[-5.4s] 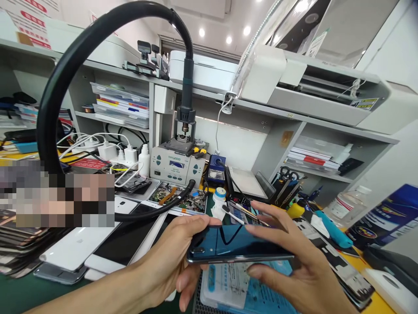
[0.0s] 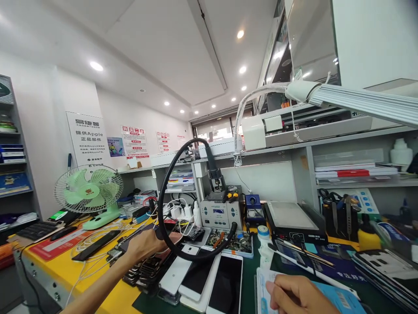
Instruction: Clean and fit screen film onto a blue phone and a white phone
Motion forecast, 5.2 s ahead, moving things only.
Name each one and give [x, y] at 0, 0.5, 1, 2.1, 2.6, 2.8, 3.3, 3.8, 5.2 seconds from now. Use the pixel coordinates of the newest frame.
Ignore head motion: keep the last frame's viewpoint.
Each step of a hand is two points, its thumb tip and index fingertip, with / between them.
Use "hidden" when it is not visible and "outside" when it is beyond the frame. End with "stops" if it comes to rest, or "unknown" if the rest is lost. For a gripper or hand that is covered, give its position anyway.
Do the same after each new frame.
white phone with silver back: [226, 284] [226, 284] [226, 284] [229, 291] [232, 277] [234, 271] [238, 254] [257, 259] [265, 247]

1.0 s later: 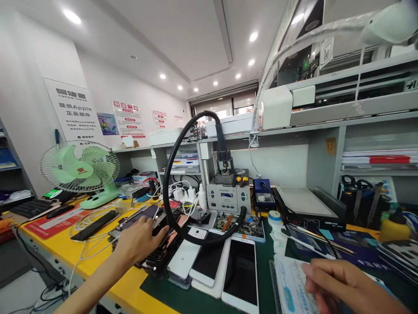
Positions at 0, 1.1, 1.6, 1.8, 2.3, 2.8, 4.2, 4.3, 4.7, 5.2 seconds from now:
white phone with silver back: [240, 270] [240, 272] [248, 263] [252, 259] [264, 245] [284, 249] [289, 235] [283, 232] [285, 234] [292, 239]
left hand: [165, 227]/[153, 229] outside/[241, 304] unknown
right hand: [301, 261]/[310, 297] [297, 263]/[312, 292] [299, 265]/[316, 295] [300, 261]/[316, 292] [327, 271]/[295, 262] [326, 236]/[316, 247] [335, 220]/[314, 229] [328, 225]/[311, 242] [299, 258]/[309, 271] [324, 232]/[341, 262]

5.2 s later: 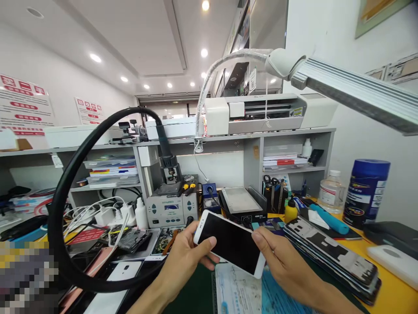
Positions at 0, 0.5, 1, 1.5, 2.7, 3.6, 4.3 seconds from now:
white phone with silver back: [230, 243] [234, 245] [237, 253] [234, 258] [241, 268] [249, 276] [245, 277]
metal tweezers: [245, 230] [245, 230] [245, 230] [245, 230] [251, 233] [271, 195] [278, 224]
left hand: [221, 235]/[217, 231] [224, 238]/[221, 231] [231, 258]/[232, 253] [229, 254]/[235, 254] [238, 271]/[244, 265] [244, 282]/[252, 282] [244, 285]/[253, 284]
right hand: [251, 232]/[263, 255] [257, 227]/[256, 221] [244, 258]/[242, 260] [264, 218]/[254, 235] [259, 240]/[263, 240] [273, 206]/[285, 222] [263, 249]/[263, 248]

